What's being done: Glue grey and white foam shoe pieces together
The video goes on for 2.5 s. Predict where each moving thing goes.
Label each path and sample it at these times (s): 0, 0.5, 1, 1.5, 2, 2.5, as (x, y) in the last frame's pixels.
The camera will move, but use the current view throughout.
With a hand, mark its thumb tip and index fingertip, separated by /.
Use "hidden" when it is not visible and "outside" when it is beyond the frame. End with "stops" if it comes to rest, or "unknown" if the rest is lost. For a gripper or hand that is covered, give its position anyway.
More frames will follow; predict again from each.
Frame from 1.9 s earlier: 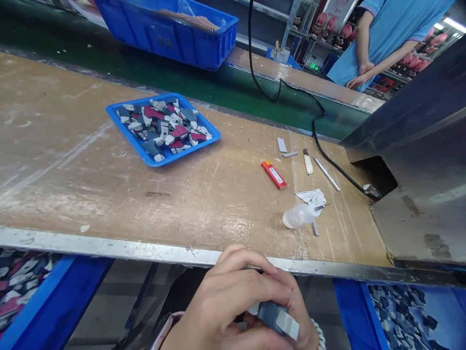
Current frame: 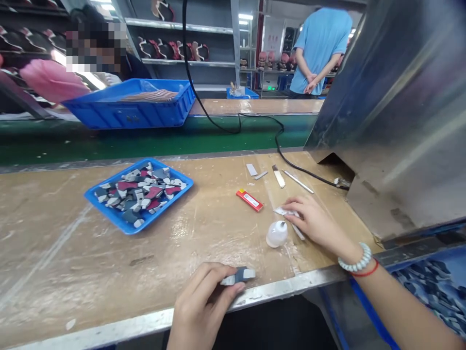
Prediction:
grey and white foam shoe piece: (239, 276) (237, 283) (245, 291) (245, 284) (243, 281) (242, 280)
crumpled white tissue: (285, 211) (277, 241) (265, 286) (265, 276) (277, 287) (267, 277)
left hand: (234, 282)/(234, 278) (239, 290)/(233, 276) (245, 294)/(243, 288) (241, 288)/(242, 288) (239, 284)/(235, 279) (242, 286)/(236, 282)

